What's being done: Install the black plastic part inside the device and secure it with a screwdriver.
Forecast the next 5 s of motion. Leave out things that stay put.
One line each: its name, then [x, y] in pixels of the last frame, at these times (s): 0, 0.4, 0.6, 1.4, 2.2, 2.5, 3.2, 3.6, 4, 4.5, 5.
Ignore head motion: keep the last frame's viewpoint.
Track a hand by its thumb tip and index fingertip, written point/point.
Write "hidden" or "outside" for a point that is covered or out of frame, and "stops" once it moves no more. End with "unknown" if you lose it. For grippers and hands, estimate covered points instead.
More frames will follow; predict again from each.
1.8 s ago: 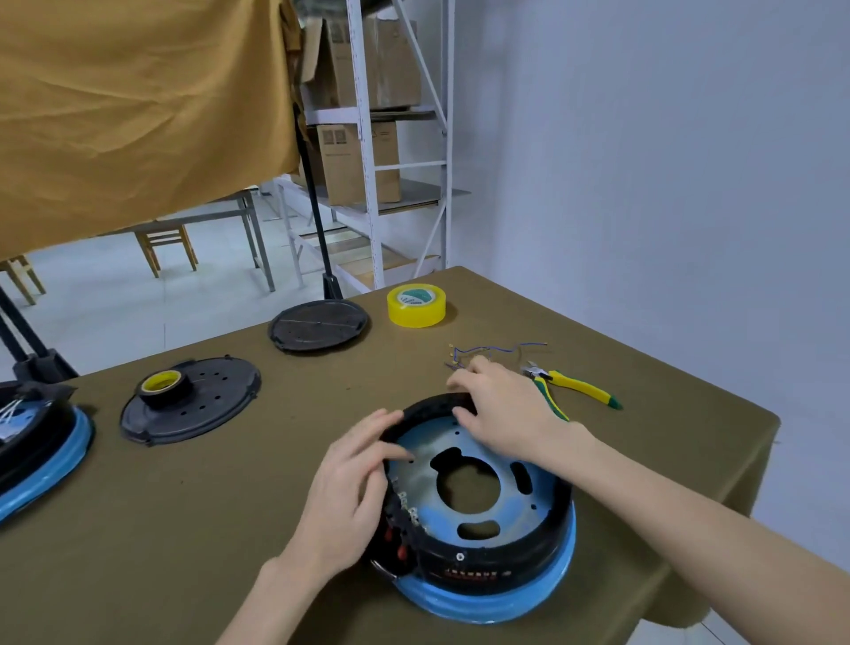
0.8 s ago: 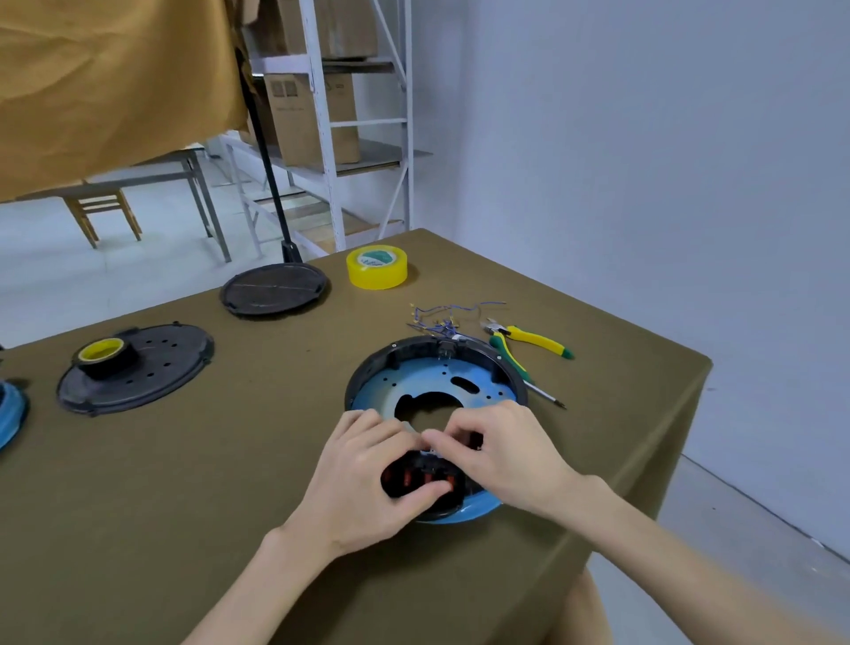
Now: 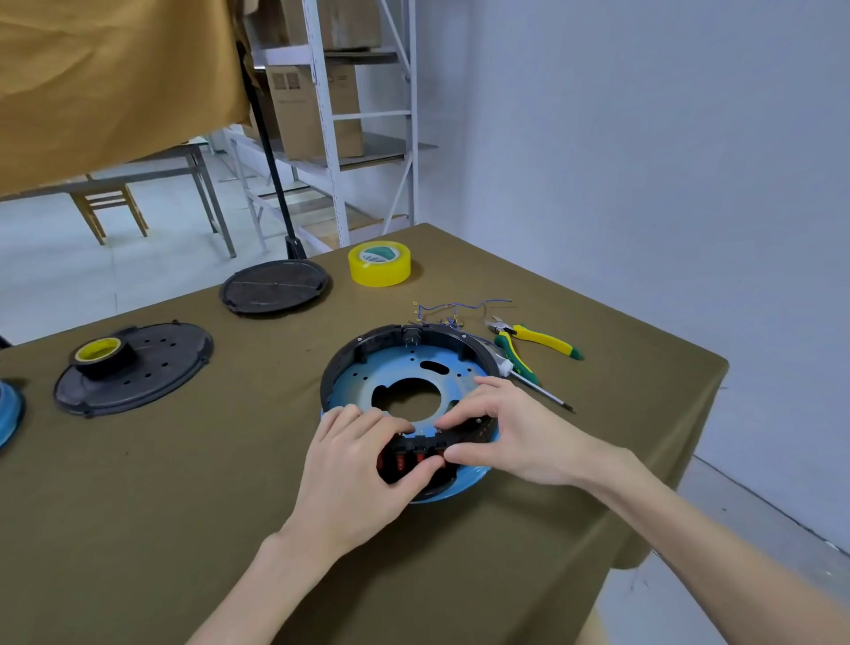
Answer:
round black and blue appliance base: [410, 410] [391, 403] stops
gray and white screwdriver: [509, 370] [509, 370] [509, 370] [509, 370] [491, 358] [487, 355] [460, 337] [498, 421] [506, 443] [518, 441] [524, 449]
black switch with red rocker: [420, 459] [395, 446] [395, 446] [395, 446] [395, 446] [395, 446] [395, 446] [395, 446] hidden hidden hidden
black switch with red rocker: [400, 461] [377, 449] stops
left hand: [434, 457]/[409, 435] [409, 443]/[393, 421] [404, 440]/[394, 417] [407, 442]/[399, 415] [419, 429]/[413, 410] [418, 432]/[411, 413] [423, 445]/[418, 414] [415, 439]/[418, 409] [412, 435]/[419, 412] [415, 439]/[419, 414] [410, 442]/[419, 403]
right hand: [447, 451]/[434, 430] [427, 432]/[408, 414] [425, 432]/[405, 415] [424, 436]/[409, 417] [483, 345]/[477, 348] [467, 347]/[480, 351] [482, 366]/[452, 352] [471, 394]/[488, 428] [475, 437]/[526, 460] [476, 433]/[532, 458] [475, 438]/[539, 465]

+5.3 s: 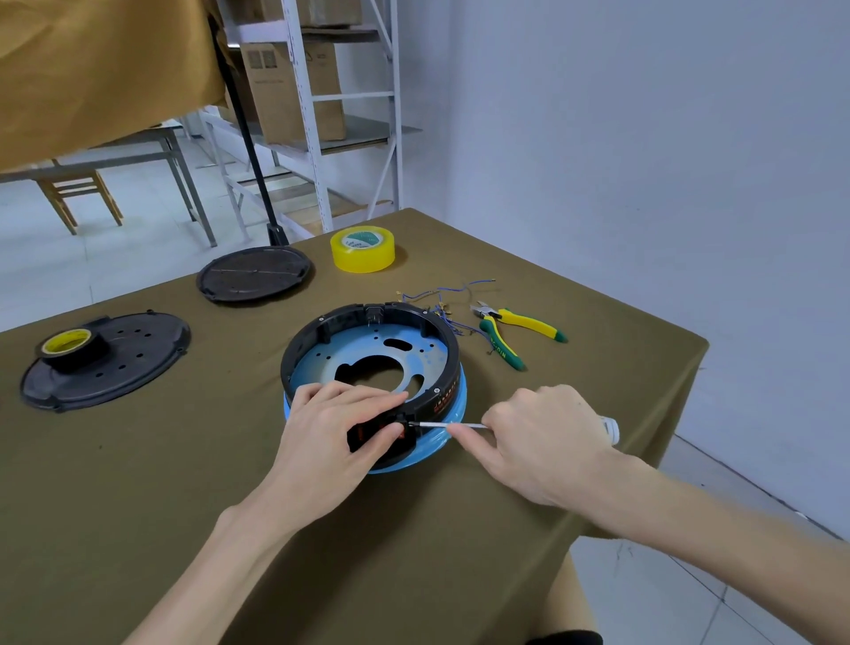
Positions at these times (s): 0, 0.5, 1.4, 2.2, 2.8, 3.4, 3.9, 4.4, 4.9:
gray and white screwdriver: [511, 428] [513, 390] [498, 386] [493, 383] [532, 375] [504, 401] stops
black switch with red rocker: [402, 432] [402, 432] [402, 432] [402, 432] [402, 432] [397, 422] [399, 425] [402, 423] [451, 366]
left hand: [397, 423]/[404, 393] [396, 423]/[405, 395] [395, 415]/[405, 392] [396, 414]/[406, 394] [393, 415]/[403, 392] [375, 426]/[396, 396] [365, 438]/[399, 403] [367, 440]/[400, 408] [374, 431]/[393, 399]
right hand: [448, 423]/[520, 447] [437, 404]/[491, 414] [428, 409]/[491, 410] [425, 411]/[480, 403] [497, 363]/[515, 380] [390, 429]/[386, 404] [390, 435]/[391, 419] [403, 428]/[404, 422] [453, 355]/[438, 357]

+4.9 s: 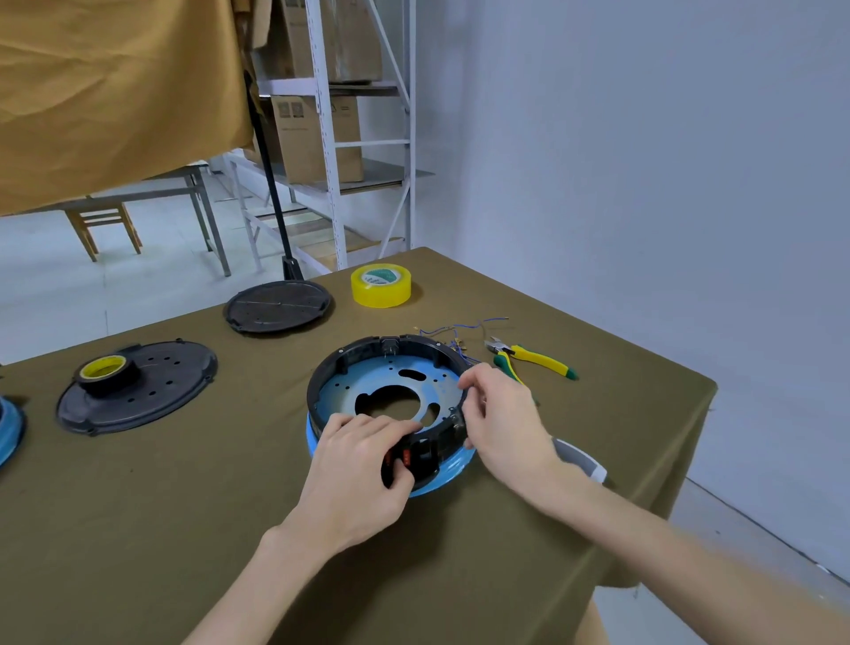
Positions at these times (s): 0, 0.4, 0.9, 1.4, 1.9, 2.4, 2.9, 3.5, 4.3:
round black and blue appliance base: [392, 415] [391, 416] [384, 411] [369, 404] [367, 406] [370, 410] [377, 412] [367, 405] [364, 400]
gray and white screwdriver: [560, 450] [560, 450] [560, 450] [560, 450] [527, 424] [482, 434] [450, 431] [427, 406] [386, 373]
black switch with red rocker: [473, 402] [464, 406] [495, 347] [478, 378] [468, 369] stops
left hand: [398, 463]/[415, 431] [397, 463]/[414, 430] [390, 453]/[407, 421] [384, 446]/[394, 415] [389, 446]/[394, 410] [373, 445]/[387, 421] [387, 450]/[396, 422] [393, 436]/[399, 400] [387, 422]/[392, 405]
right hand: [473, 391]/[460, 392] [463, 374]/[456, 380] [483, 347]/[488, 343] [469, 383]/[473, 374] [493, 423]/[505, 417] [456, 441]/[457, 448] [451, 441]/[468, 455] [409, 425]/[469, 431] [404, 411]/[448, 399]

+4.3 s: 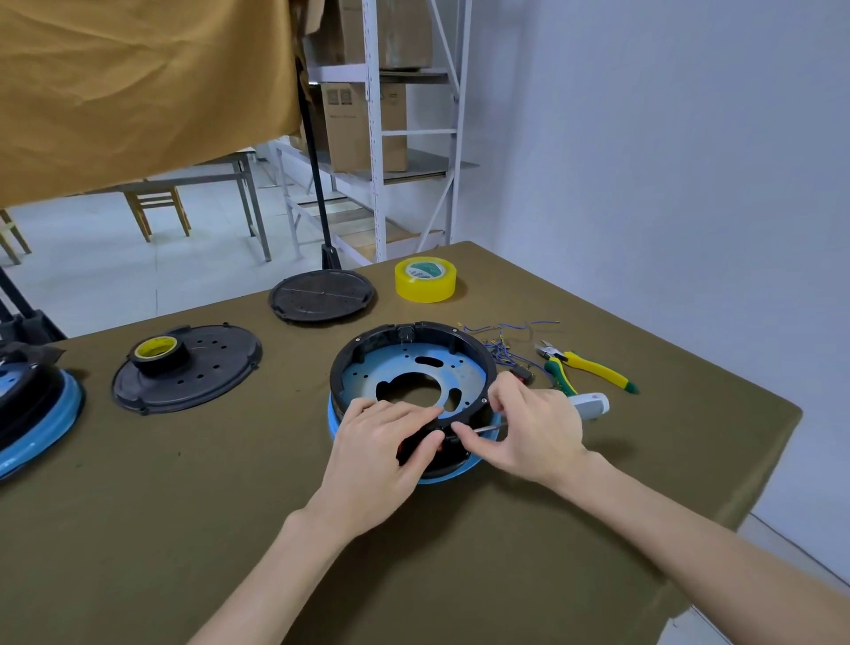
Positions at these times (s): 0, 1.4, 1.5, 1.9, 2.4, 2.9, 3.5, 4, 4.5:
gray and white screwdriver: [538, 419] [537, 447] [536, 454] [532, 450] [541, 435] [534, 410] [526, 386] [520, 387] [557, 444]
right hand: [455, 417]/[502, 408] [477, 432]/[507, 449] [491, 440]/[508, 453] [499, 438]/[514, 454] [515, 432]/[522, 438] [492, 410]/[536, 411] [473, 374]/[513, 377] [473, 375]/[511, 385] [524, 413]/[539, 421]

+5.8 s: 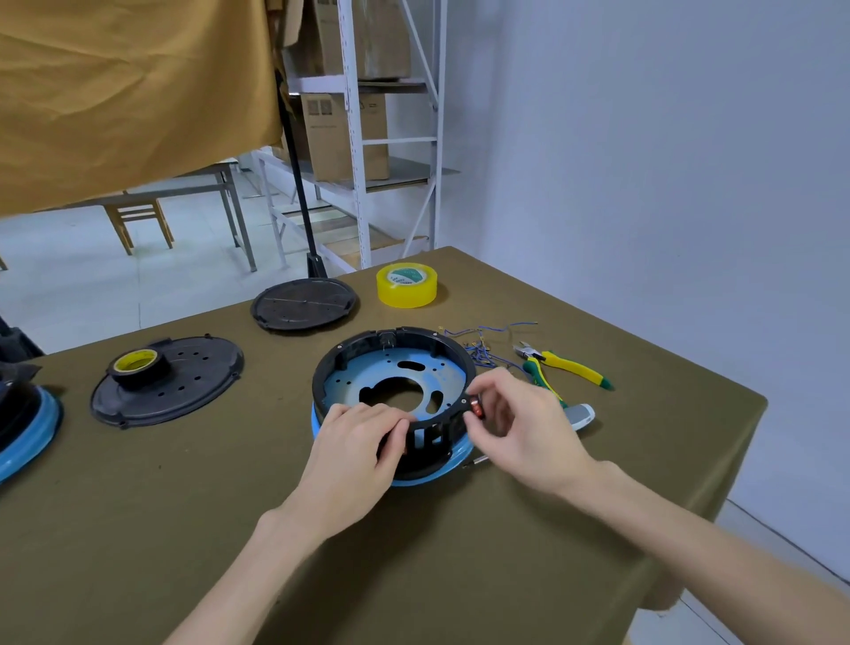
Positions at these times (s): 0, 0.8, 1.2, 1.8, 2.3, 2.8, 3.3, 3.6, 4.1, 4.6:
gray and white screwdriver: [542, 434] [542, 434] [535, 435] [504, 464] [493, 454] [501, 436] [494, 413] [466, 417] [495, 429] [496, 428]
black switch with red rocker: [475, 407] [483, 384] stops
left hand: [399, 419]/[413, 423] [389, 415]/[402, 422] [393, 421]/[404, 416] [386, 431]/[394, 405] [391, 444]/[399, 417] [396, 447]/[406, 420] [396, 445]/[403, 421] [396, 443]/[404, 420] [383, 446]/[402, 421] [400, 450]/[405, 426]
right hand: [468, 414]/[471, 394] [484, 386]/[478, 374] [511, 424]/[527, 427] [468, 457]/[500, 461] [461, 444]/[511, 458] [455, 428]/[520, 434] [444, 429]/[490, 396] [415, 443]/[459, 402] [457, 426]/[518, 431] [438, 424]/[515, 432]

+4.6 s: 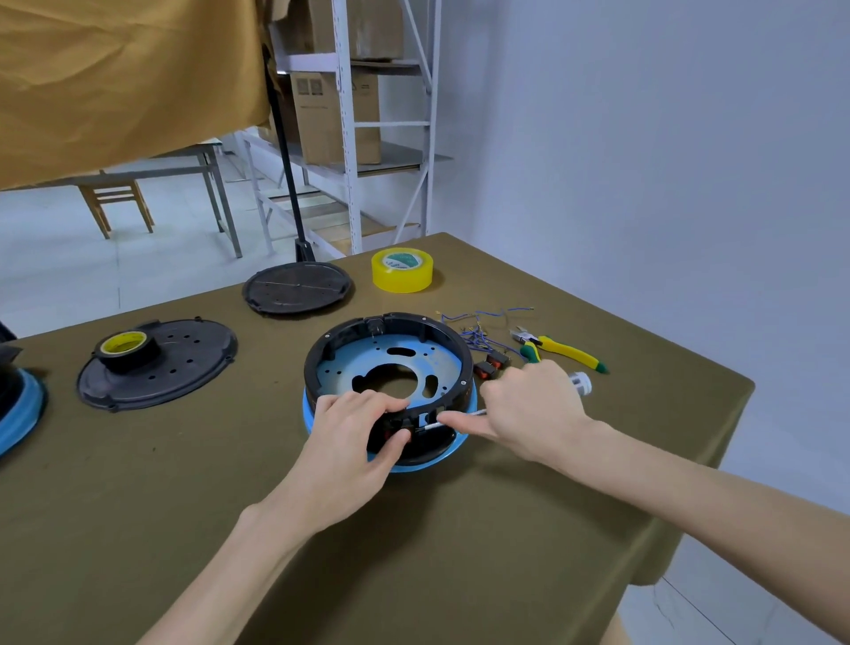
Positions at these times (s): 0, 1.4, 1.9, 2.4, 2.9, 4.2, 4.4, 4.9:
gray and white screwdriver: [509, 404] [501, 427] [494, 433] [493, 435] [502, 425] [465, 374] [481, 376] [495, 383]
left hand: [404, 430]/[408, 407] [420, 427]/[403, 414] [421, 425]/[404, 411] [422, 431]/[403, 411] [420, 435]/[403, 411] [408, 427]/[407, 402] [399, 423]/[408, 399] [391, 426]/[406, 402]
right hand: [443, 404]/[519, 412] [451, 423]/[510, 430] [433, 424]/[506, 439] [436, 424]/[504, 441] [435, 426]/[506, 430] [416, 423]/[463, 378] [430, 417]/[471, 383] [427, 417]/[477, 387]

